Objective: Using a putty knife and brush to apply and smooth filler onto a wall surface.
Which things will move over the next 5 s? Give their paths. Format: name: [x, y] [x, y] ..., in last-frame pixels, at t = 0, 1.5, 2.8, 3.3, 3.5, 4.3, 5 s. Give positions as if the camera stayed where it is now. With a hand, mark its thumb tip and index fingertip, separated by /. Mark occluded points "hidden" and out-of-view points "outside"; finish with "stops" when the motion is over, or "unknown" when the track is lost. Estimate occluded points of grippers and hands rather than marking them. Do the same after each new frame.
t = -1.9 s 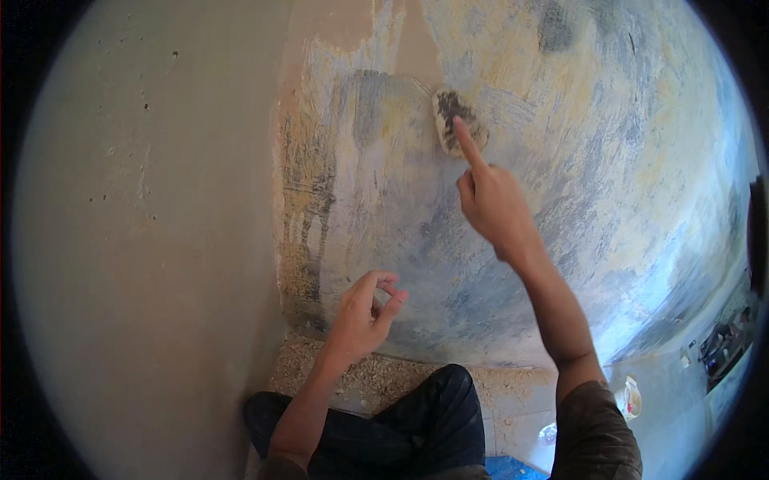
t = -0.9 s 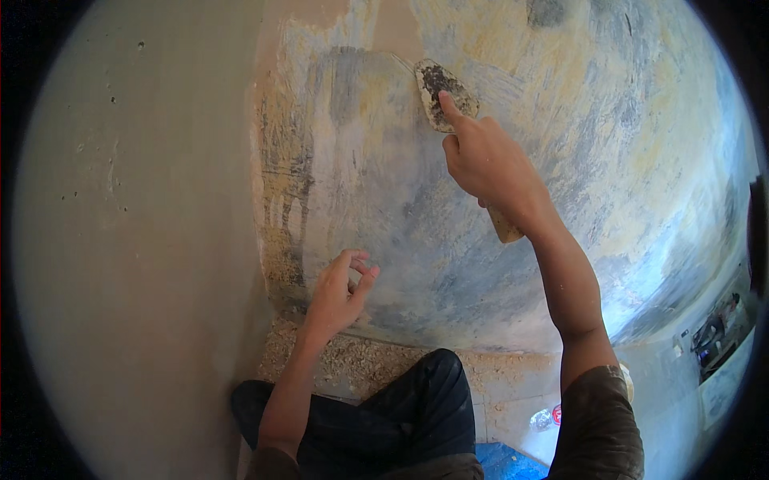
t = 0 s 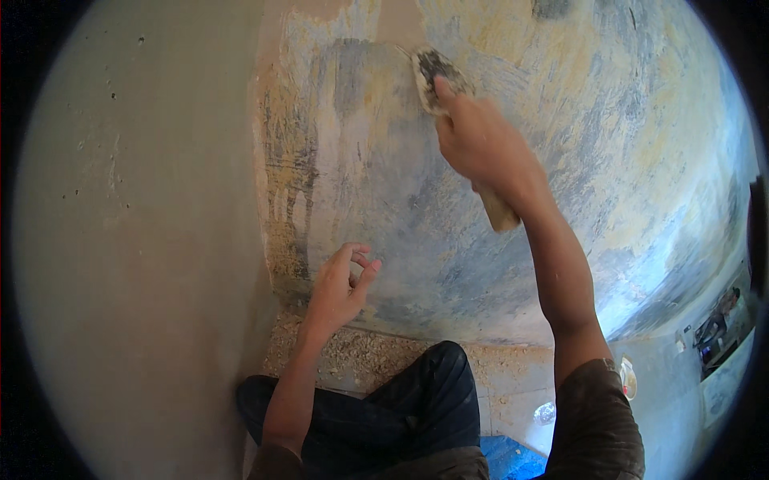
wooden-handled trowel: [458, 128] [454, 129] [447, 128] [439, 117] [439, 123] [413, 120] [404, 126]
right hand: [454, 113]/[445, 79] [446, 114]/[438, 86] [436, 110]/[431, 90] [428, 101]/[425, 93] [428, 108]/[425, 99] [401, 103]/[401, 95] [385, 107]/[393, 93]

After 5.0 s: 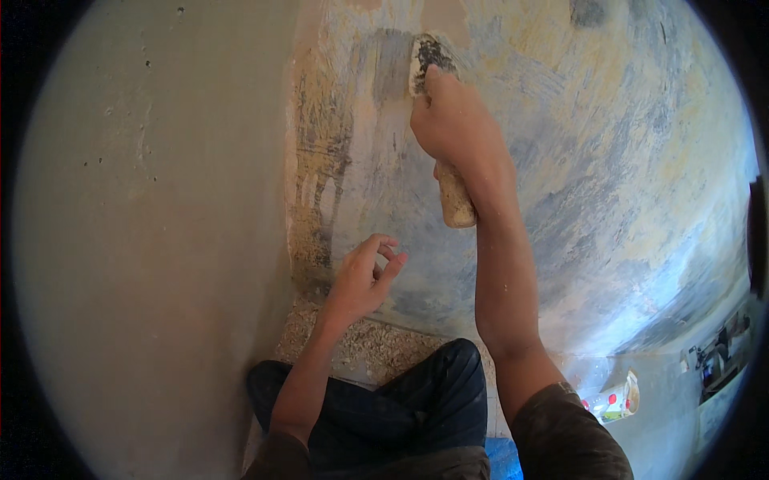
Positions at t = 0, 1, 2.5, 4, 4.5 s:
wooden-handled trowel: [442, 120] [433, 112] [425, 79] [438, 185] [437, 184]
left hand: [404, 258]/[395, 246] [411, 264]/[402, 250] [396, 254]/[386, 242] [424, 269]/[438, 257] [429, 272]/[439, 254]
right hand: [425, 100]/[431, 86] [422, 88]/[425, 86] [418, 50]/[423, 45] [436, 184]/[462, 147] [454, 135]/[430, 159]

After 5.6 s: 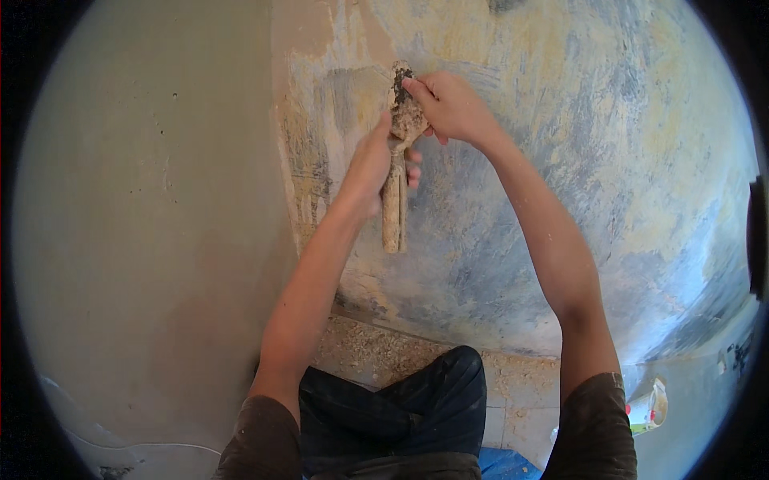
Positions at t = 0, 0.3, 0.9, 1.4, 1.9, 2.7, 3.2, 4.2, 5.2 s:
wooden-handled trowel: [400, 150] [408, 152] [429, 142] [425, 139] [409, 139] [400, 135] [399, 143] [408, 123] [410, 122]
left hand: [391, 114]/[415, 143] [393, 96]/[411, 116] [400, 93]/[411, 118] [395, 85]/[418, 106] [389, 88]/[413, 104] [385, 83]/[405, 97] [386, 87]/[408, 106] [391, 73]/[415, 90] [390, 71]/[414, 87]
right hand: [404, 81]/[419, 108] [409, 84]/[415, 113] [408, 73]/[426, 91] [402, 71]/[422, 82] [397, 85]/[410, 82] [394, 81]/[400, 79] [392, 81]/[405, 86] [398, 64]/[411, 68] [394, 66]/[412, 65]

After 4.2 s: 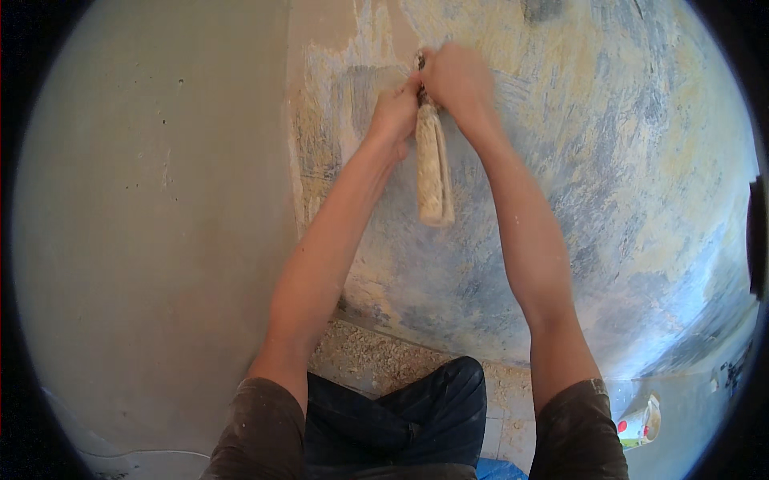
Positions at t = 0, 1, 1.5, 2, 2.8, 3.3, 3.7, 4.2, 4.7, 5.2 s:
wooden-handled trowel: [429, 126] [431, 125] [403, 175] [353, 125] [345, 109] [340, 98] [344, 117] [340, 113] [313, 94] [325, 157]
left hand: [416, 71]/[438, 91] [414, 70]/[438, 88] [393, 140]/[411, 166] [337, 107]/[363, 130] [328, 88]/[342, 102] [323, 77]/[342, 90] [329, 101]/[347, 113] [323, 95]/[340, 107] [301, 79]/[317, 90] [321, 160]/[337, 175]
right hand: [424, 63]/[436, 68] [420, 65]/[437, 66] [400, 91]/[413, 115] [365, 61]/[367, 64] [348, 51]/[354, 52] [338, 41]/[348, 45] [346, 57]/[353, 59] [337, 50]/[348, 56] [322, 42]/[328, 44] [333, 88]/[351, 104]

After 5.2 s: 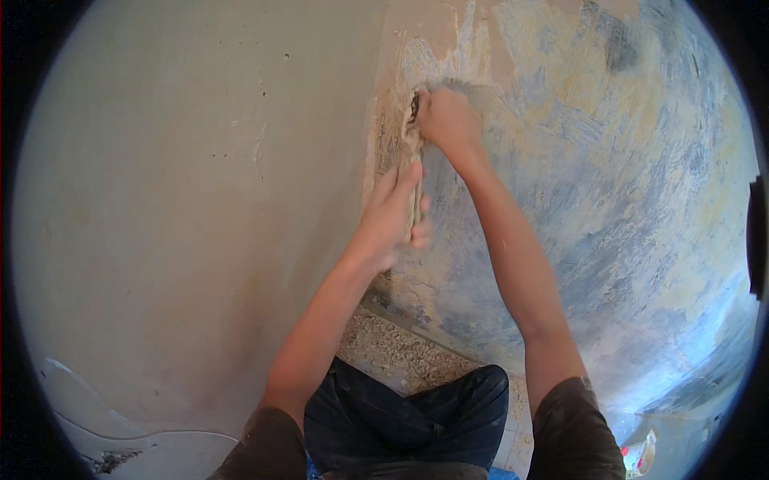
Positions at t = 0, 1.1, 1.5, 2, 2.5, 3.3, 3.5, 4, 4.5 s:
wooden-handled trowel: [411, 162] [375, 256] [373, 257] [378, 238] [373, 199] [364, 206] [370, 215] [373, 200] [364, 184]
left hand: [417, 166]/[426, 182] [374, 264]/[377, 278] [373, 263]/[373, 276] [375, 241]/[379, 256] [370, 202]/[373, 221] [362, 208]/[363, 219] [364, 218]/[367, 230] [365, 203]/[364, 217] [361, 187]/[360, 204]
right hand: [422, 95]/[435, 113] [477, 335]/[483, 321] [535, 318]/[559, 297] [534, 323]/[559, 299] [533, 328]/[559, 299] stops

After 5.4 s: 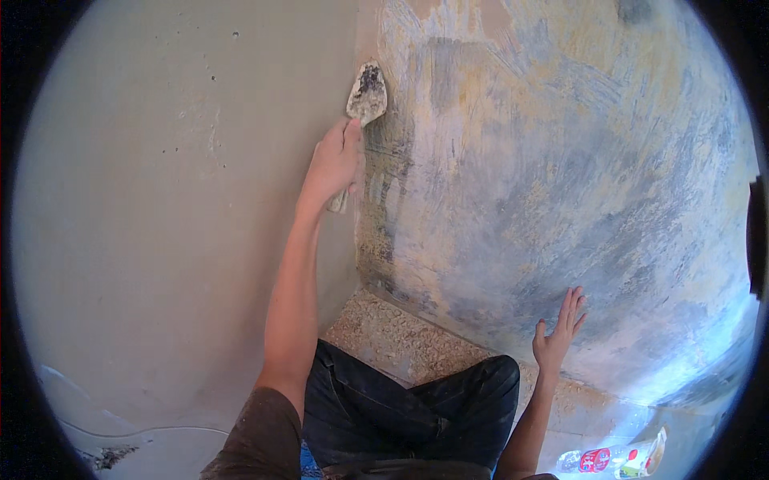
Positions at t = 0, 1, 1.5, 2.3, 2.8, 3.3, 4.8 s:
wooden-handled trowel: [359, 126] [356, 92] [331, 219] [378, 308] [365, 297] [385, 299] [393, 296]
clear plastic bottle with red label and cap: [595, 460] [595, 460] [595, 460] [604, 446] outside outside outside
white filler bucket with green label: [644, 456] [644, 456] [644, 456] [644, 456] [644, 456] [644, 456] [662, 433]
left hand: [357, 124]/[359, 141] [357, 84]/[361, 105] [335, 233]/[338, 227] [373, 308]/[373, 319] [366, 301]/[363, 294] [380, 311]/[385, 298] [387, 305]/[384, 315]

